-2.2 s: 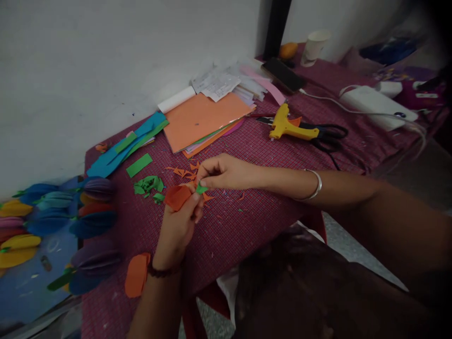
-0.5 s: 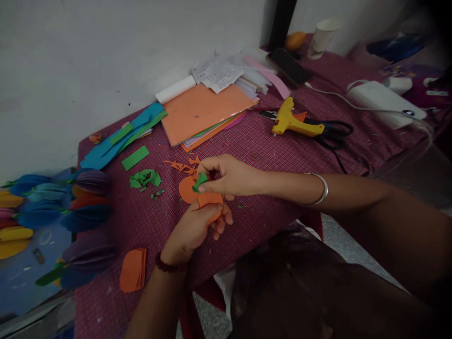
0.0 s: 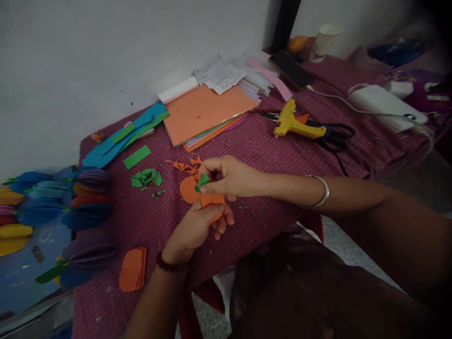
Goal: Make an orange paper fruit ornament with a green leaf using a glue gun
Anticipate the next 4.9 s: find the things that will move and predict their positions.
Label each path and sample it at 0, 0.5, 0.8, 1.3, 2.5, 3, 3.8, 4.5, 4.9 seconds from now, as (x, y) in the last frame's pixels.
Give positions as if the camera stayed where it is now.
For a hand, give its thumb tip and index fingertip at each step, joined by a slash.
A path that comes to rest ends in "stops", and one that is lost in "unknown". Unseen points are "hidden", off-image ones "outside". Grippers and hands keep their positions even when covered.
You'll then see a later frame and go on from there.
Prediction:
orange paper fruit with green leaf: (211, 202) (211, 203) (209, 199) (200, 197) (190, 198) (187, 196) (192, 183) (196, 186) (197, 182)
left hand: (226, 206)/(232, 210) (226, 207)/(234, 208) (225, 206)/(234, 202) (220, 203)/(223, 211) (206, 195)/(202, 186) (204, 193)/(191, 186) (195, 185)/(187, 181) (196, 184)/(195, 189) (180, 182)/(182, 188)
right hand: (200, 191)/(205, 185) (200, 190)/(205, 186) (197, 177)/(201, 178) (209, 186)/(199, 192) (206, 192)/(185, 186) (203, 195)/(205, 192) (201, 177)/(208, 172) (203, 183)/(204, 178) (205, 179)/(206, 171)

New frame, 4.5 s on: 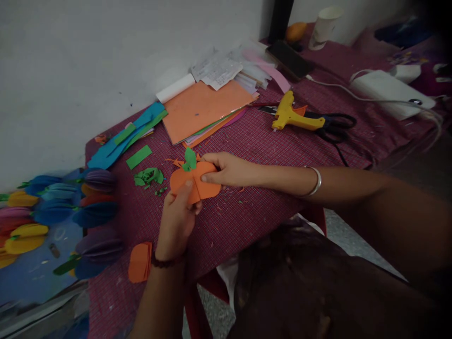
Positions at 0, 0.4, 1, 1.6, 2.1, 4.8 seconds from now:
orange paper fruit with green leaf: (195, 183) (196, 179) (201, 188) (187, 182) (189, 181) (185, 182)
left hand: (194, 180)/(194, 185) (179, 179)/(181, 185) (201, 190)/(199, 187) (186, 181)/(183, 184) (190, 182)/(185, 184) (197, 194)/(192, 190)
right hand: (202, 179)/(202, 174) (203, 176)/(204, 167) (205, 181)/(206, 178) (197, 190)/(207, 191) (202, 175)/(206, 173) (308, 125)/(296, 114)

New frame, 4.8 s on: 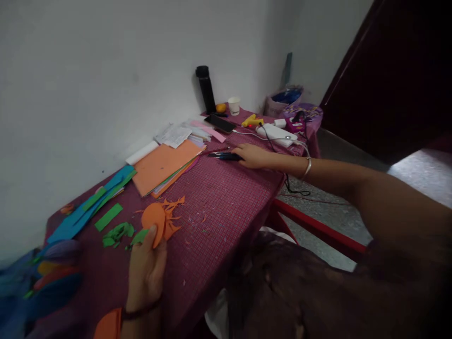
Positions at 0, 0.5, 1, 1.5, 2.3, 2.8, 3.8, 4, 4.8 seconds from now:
orange paper fruit with green leaf: (153, 224) (171, 225) (172, 219) (174, 199) (186, 225) (178, 226) (149, 232) (155, 243) (144, 253)
black-handled scissors: (244, 158) (244, 158) (244, 158) (244, 158) (244, 158) (244, 158) (260, 144) (265, 139) (215, 236)
left hand: (165, 232)/(160, 229) (170, 226)/(160, 221) (173, 226)/(159, 216) (134, 228)/(146, 223) (189, 232)/(184, 236) (182, 225)/(178, 223) (154, 232)/(145, 228) (155, 245)/(142, 242) (139, 253)/(141, 252)
right hand: (241, 160)/(233, 154) (201, 188)/(197, 182) (172, 217)/(171, 213) (177, 197)/(179, 194) (180, 219)/(179, 218) (194, 201)/(189, 198) unknown

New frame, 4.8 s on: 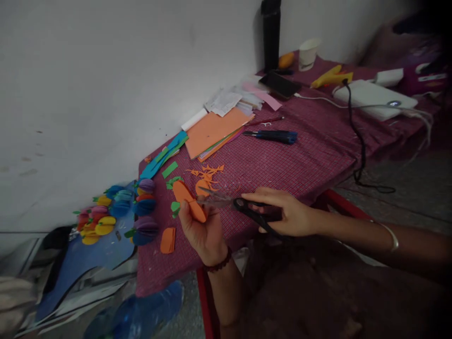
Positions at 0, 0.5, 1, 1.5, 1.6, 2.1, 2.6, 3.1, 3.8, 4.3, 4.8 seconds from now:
orange paper fruit with green leaf: (188, 201) (187, 202) (192, 198) (198, 194) (197, 195) (199, 193) (199, 193) (200, 190) (207, 180) (225, 155) (219, 179)
black-handled scissors: (244, 205) (242, 207) (242, 205) (243, 203) (243, 203) (244, 202) (250, 195) (265, 172) (289, 128) (310, 118) (306, 126)
left hand: (185, 200)/(186, 199) (184, 206)/(181, 201) (189, 200)/(187, 193) (194, 196)/(193, 190) (195, 196)/(192, 191) (196, 195)/(195, 189) (195, 195)/(192, 190) (204, 194)/(203, 192) (209, 176)/(206, 173) (227, 155)/(224, 150) (218, 178)/(215, 176)
right hand: (257, 227)/(240, 198) (259, 220)/(241, 200) (258, 219)/(241, 197) (259, 217)/(242, 197) (259, 216)/(242, 196) (260, 215)/(243, 195) (261, 208)/(246, 189) (275, 184)/(263, 165) (298, 140)/(293, 125) (312, 131)/(313, 119) (252, 157)/(245, 155)

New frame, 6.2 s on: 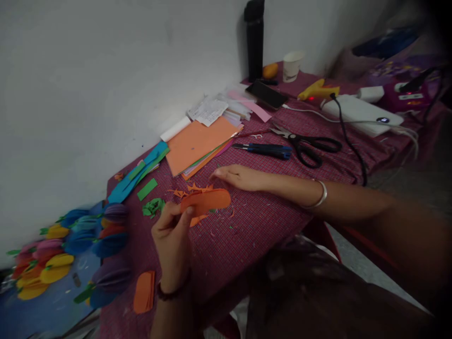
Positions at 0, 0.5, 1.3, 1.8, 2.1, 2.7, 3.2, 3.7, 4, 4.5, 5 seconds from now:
orange paper fruit with green leaf: (205, 201) (218, 209) (210, 207) (209, 210) (208, 205) (214, 201) (211, 212) (210, 207) (207, 197) (202, 203) (220, 199)
left hand: (192, 208)/(192, 212) (208, 206)/(204, 207) (210, 207)/(204, 206) (208, 206)/(203, 203) (198, 206)/(203, 203) (214, 216)/(224, 210) (198, 206)/(202, 210) unknown
right hand: (209, 173)/(211, 187) (215, 201)/(220, 201) (214, 176)/(213, 179) (218, 205)/(225, 200) (220, 196)/(225, 196) (226, 185)/(221, 192) (217, 206)/(223, 202) (217, 199)/(226, 196) (216, 188)/(221, 187) (213, 178)/(220, 200) (225, 190)/(226, 189)

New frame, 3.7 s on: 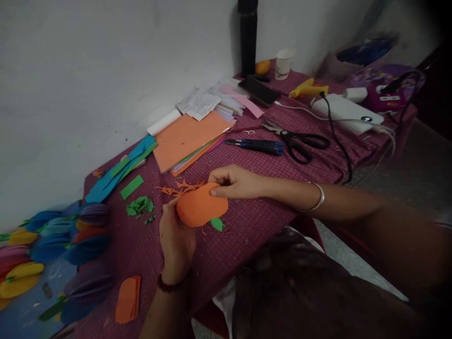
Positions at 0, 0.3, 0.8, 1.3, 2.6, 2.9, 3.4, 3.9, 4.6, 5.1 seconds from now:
orange paper fruit with green leaf: (202, 204) (198, 193) (193, 200) (213, 196) (219, 201) (218, 200) (217, 201) (217, 201) (212, 201) (212, 201)
stack of folded orange paper cutouts: (175, 213) (175, 213) (175, 213) (175, 213) (175, 213) (177, 211) (178, 214) (172, 214) (195, 203) (204, 209)
right hand: (209, 196)/(218, 192) (209, 184)/(213, 183) (205, 174)/(212, 197) (217, 186)/(218, 185) (220, 192)/(219, 194) (220, 193)/(220, 194) (220, 192)/(219, 194) (220, 190)/(218, 193) (208, 197)/(209, 200) (208, 207)/(212, 209)

